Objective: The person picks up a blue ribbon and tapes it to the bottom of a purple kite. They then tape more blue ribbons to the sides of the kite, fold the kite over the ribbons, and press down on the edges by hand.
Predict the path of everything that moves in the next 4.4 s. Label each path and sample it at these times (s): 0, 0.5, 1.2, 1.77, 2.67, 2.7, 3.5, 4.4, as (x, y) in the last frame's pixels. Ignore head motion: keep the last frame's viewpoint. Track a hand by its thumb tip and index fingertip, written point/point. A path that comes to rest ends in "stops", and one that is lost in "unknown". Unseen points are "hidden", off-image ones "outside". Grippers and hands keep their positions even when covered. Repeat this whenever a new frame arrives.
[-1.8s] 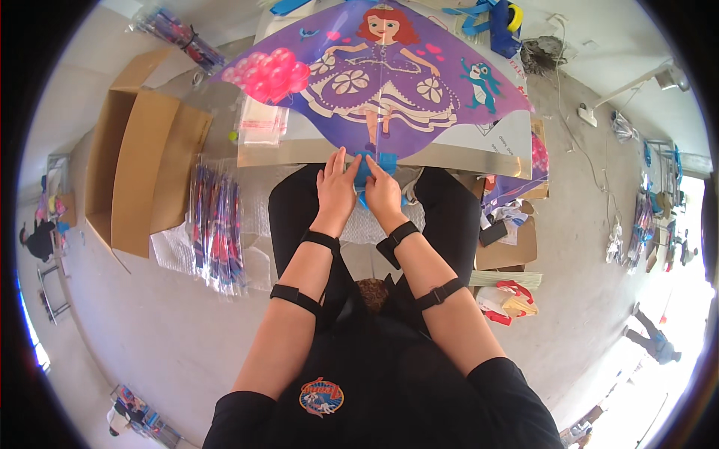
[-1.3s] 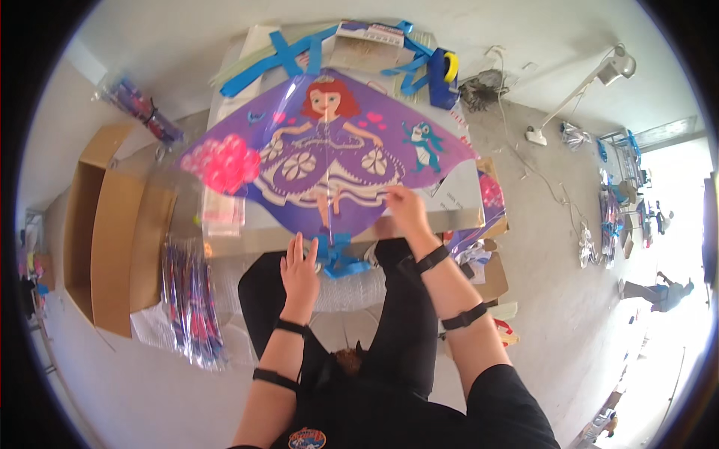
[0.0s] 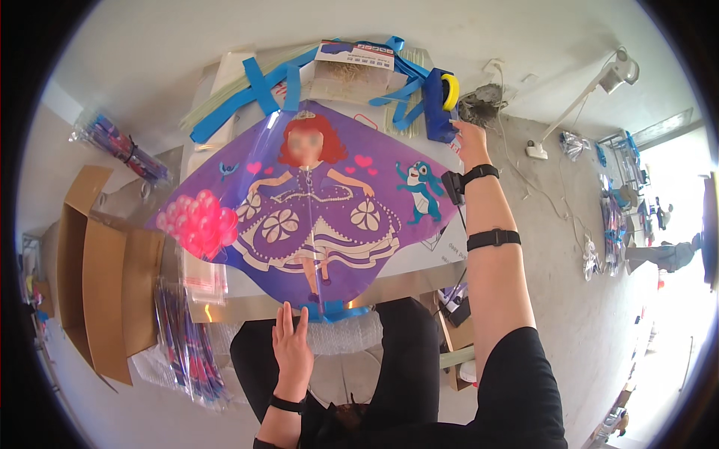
piece of clear tape: hidden (459, 146) (320, 291) (316, 286) (318, 285) (318, 284) hidden hidden
right hand: (451, 121)/(452, 121) (451, 151)/(454, 153) (325, 291)/(323, 286) (314, 290)/(321, 280) (320, 284)/(326, 277) (320, 283)/(326, 276) (315, 290)/(332, 289) (333, 280)/(345, 272)

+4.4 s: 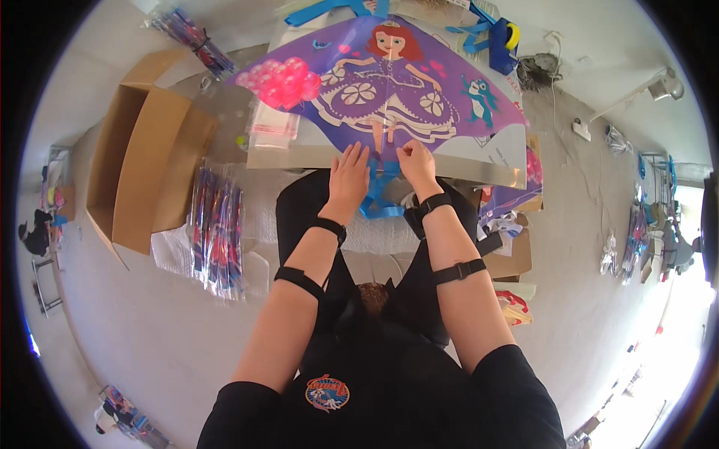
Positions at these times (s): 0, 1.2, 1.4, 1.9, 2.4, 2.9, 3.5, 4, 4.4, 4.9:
blue ribbon: hidden hidden hidden hidden hidden hidden (496, 31) (487, 190) (500, 230) (482, 271)
bunch of blue ribbons: (470, 36) (470, 36) (470, 36) (470, 36) (470, 36) (470, 36) (497, 30) (494, 193) (508, 241) (489, 285)
left hand: (368, 170)/(366, 148) (371, 157)/(362, 133) (366, 157)/(358, 134) (364, 141)/(357, 119) (358, 138)/(351, 118) (359, 140)/(350, 119) (363, 138)/(353, 117) (470, 167)/(478, 122) (437, 246)/(453, 238) (439, 306)/(453, 276)
right hand: (393, 153)/(404, 152) (376, 182)/(388, 154) (372, 181)/(385, 153) (403, 154)/(421, 133) (404, 155)/(423, 135) (470, 63)/(472, 56) (515, 31)/(514, 34) (502, 171)/(494, 170) (562, 243)/(551, 219) (502, 268)/(484, 261)

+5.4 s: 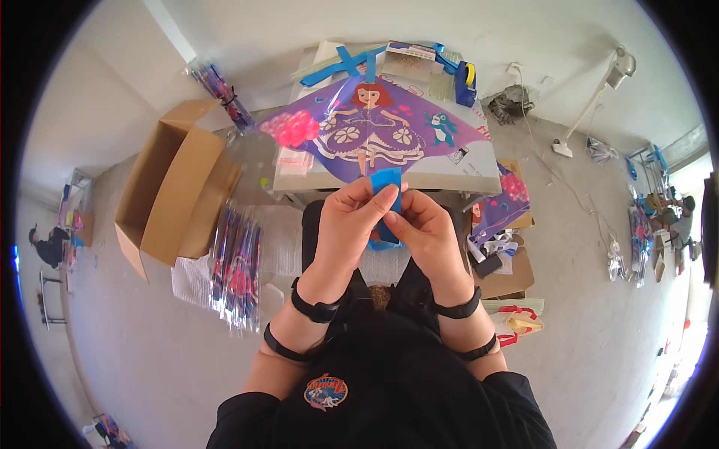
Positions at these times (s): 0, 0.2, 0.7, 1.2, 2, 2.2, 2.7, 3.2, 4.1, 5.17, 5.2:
blue ribbon: (388, 196) (384, 195) (390, 195) (391, 192) (399, 182) (407, 187) (397, 219) (442, 235) (425, 217) (400, 207) (400, 207)
bunch of blue ribbons: (385, 193) (381, 193) (373, 195) (371, 184) (374, 175) (370, 176) (366, 187) (353, 185) (389, 237) (329, 138) (340, 138)
left hand: (393, 188)/(399, 183) (389, 186)/(393, 182) (382, 180)/(383, 180) (384, 173)/(378, 179) (378, 176)/(389, 178) (364, 163)/(384, 162) (341, 137)/(364, 138) (267, 137)/(279, 134) (401, 216)/(410, 187) (305, 125)/(318, 125) (318, 124)/(331, 127)
right hand: (389, 211)/(384, 208) (388, 212)/(383, 211) (390, 208)/(390, 211) (391, 204)/(390, 201) (401, 192)/(397, 191) (404, 190)/(402, 185) (392, 212)/(390, 210) (446, 206)/(439, 205) (428, 196)/(421, 191) (400, 198)/(398, 199) (396, 199)/(394, 200)

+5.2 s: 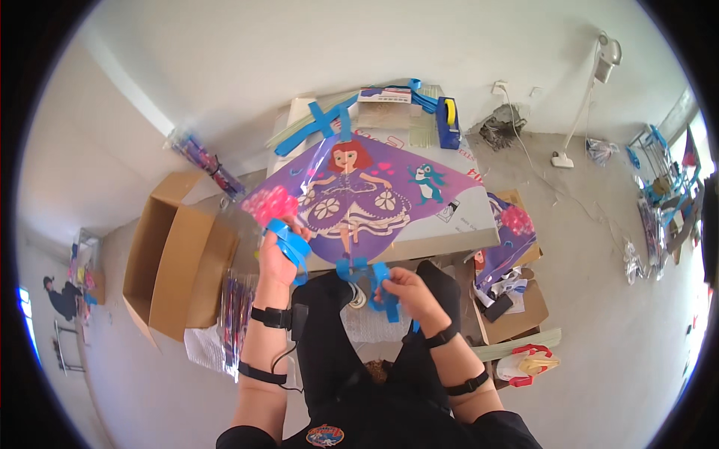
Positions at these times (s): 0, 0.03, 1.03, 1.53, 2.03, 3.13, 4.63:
blue ribbon: (384, 292) (385, 291) (353, 283) (358, 282) (394, 264) (431, 296) (425, 312)
bunch of blue ribbons: (291, 245) (303, 242) (417, 113) (418, 133) stops
left hand: (272, 221)/(285, 219) (285, 218)/(298, 218) (409, 100)/(409, 100) (378, 173)/(368, 155) (352, 232)/(352, 229) (378, 253)/(372, 258) (415, 235)/(410, 233)
right hand: (383, 283)/(381, 283) (379, 282)/(378, 284) (350, 287)/(352, 290) (354, 284)/(355, 286) (392, 245)/(390, 253) (474, 284)/(468, 286) (477, 232)/(478, 232)

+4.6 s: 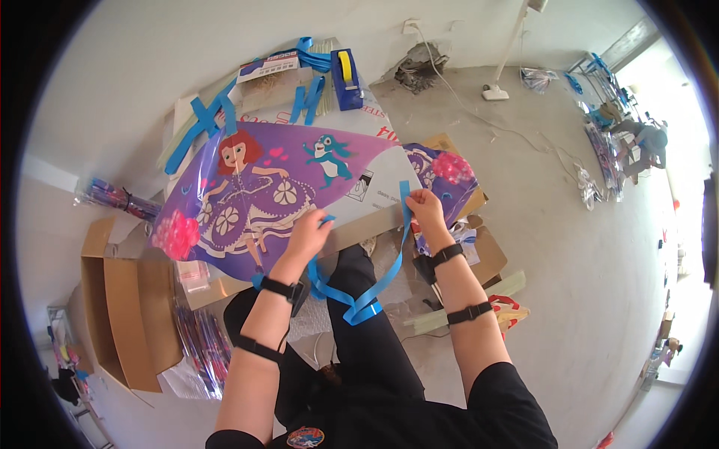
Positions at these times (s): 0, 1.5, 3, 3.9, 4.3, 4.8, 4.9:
blue ribbon: (365, 305) (393, 224) stops
left hand: (331, 223)/(325, 221) (391, 189)/(387, 186) stops
right hand: (406, 199)/(408, 198) (397, 166)/(400, 159) (396, 173)/(395, 162) stops

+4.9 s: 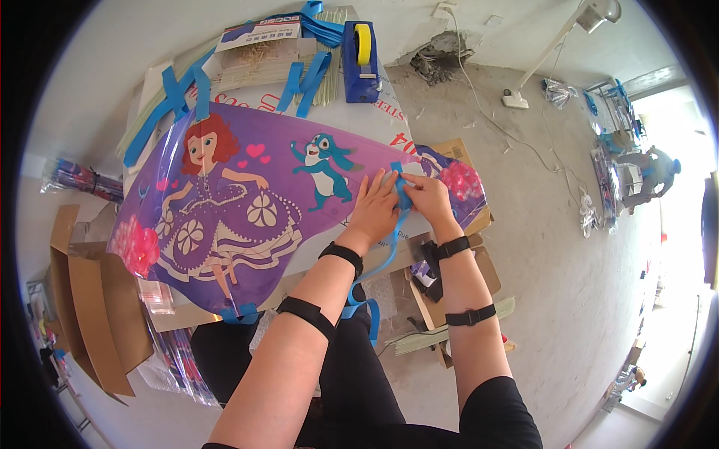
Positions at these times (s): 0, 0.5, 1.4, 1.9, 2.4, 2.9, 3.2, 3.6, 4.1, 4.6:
piece of clear tape: hidden hidden hidden (374, 79) (374, 85) (401, 151) (402, 158) (401, 162) stops
right hand: (406, 189)/(403, 175) (407, 186)/(405, 174) (374, 73)/(374, 76) (375, 77)/(378, 80) (371, 90)/(376, 94) (404, 148)/(405, 154) (404, 158)/(403, 159) (402, 161)/(405, 153) (402, 162)/(410, 154) (401, 162)/(412, 154)

